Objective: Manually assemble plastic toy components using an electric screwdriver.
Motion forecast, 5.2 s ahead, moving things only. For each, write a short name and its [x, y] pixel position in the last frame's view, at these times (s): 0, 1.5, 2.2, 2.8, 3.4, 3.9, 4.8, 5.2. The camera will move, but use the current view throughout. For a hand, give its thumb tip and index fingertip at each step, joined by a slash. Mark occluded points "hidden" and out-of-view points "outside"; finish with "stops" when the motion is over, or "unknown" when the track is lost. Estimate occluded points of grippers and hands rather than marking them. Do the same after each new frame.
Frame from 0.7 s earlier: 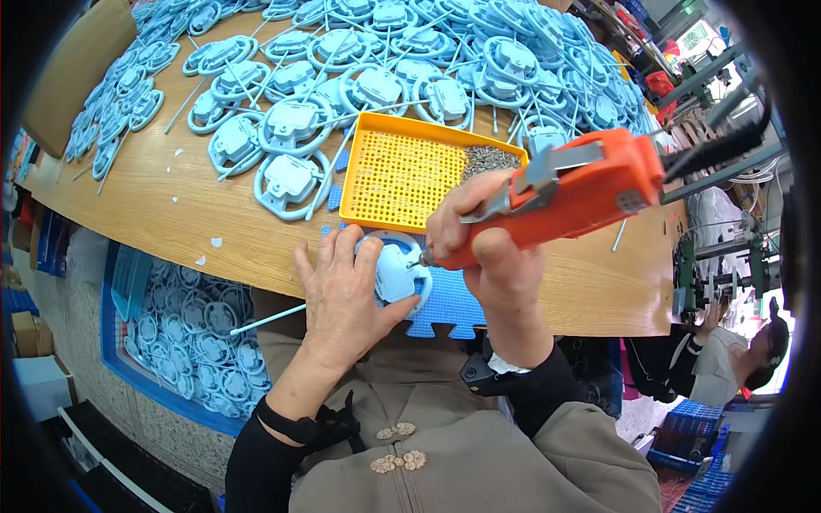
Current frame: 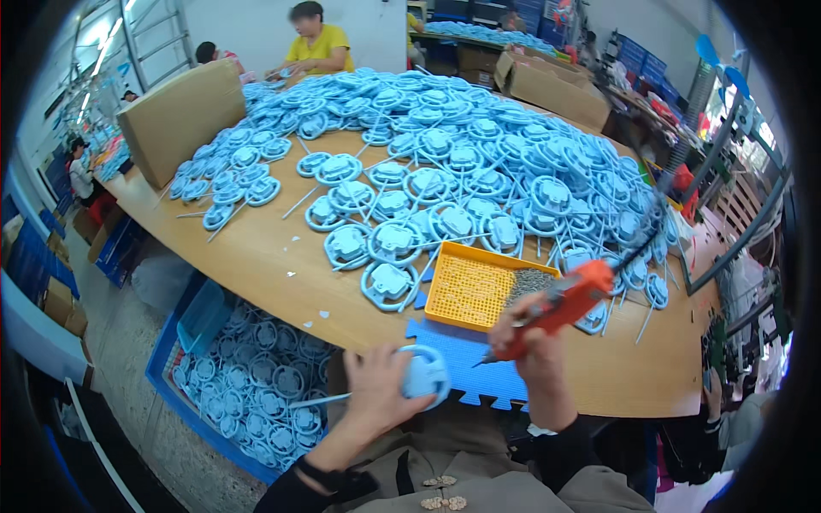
orange electric screwdriver: [554, 309] [607, 273] [591, 259] [567, 243] [563, 242] [558, 266] [548, 272] [556, 285]
light blue toy steering wheel: [339, 168] [343, 173] [352, 145] [441, 339] [458, 342] stops
left hand: [426, 394]/[408, 355] [351, 168]/[343, 160] [366, 159]/[364, 113] [432, 383]/[424, 326] [447, 384]/[444, 328] [456, 371]/[445, 327] [457, 372]/[447, 327] [460, 359]/[456, 352]
right hand: [519, 332]/[519, 311] [597, 302]/[580, 274] [564, 281]/[552, 261] [534, 249]/[533, 243] [531, 246]/[531, 246] [541, 286]/[519, 269] [528, 295]/[504, 281] [554, 309]/[512, 291]

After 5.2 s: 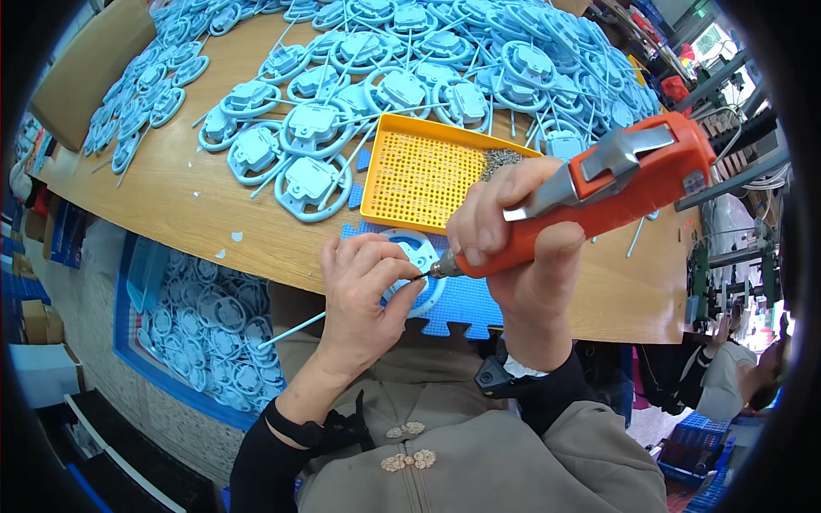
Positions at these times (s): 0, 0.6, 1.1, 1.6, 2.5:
orange electric screwdriver: [588, 192] [625, 213] [612, 212] [580, 192] [561, 182]
light blue toy steering wheel: [405, 272] [407, 272] [407, 272] [409, 270] [363, 299]
left hand: [417, 285]/[410, 277] [418, 285]/[421, 275] [423, 288]/[419, 281] [421, 298]/[407, 240] [369, 326]/[353, 271]
right hand: [591, 242]/[500, 193] [633, 267]/[541, 202] [590, 273]/[513, 207] [519, 245]/[488, 188] [502, 221]/[478, 201]

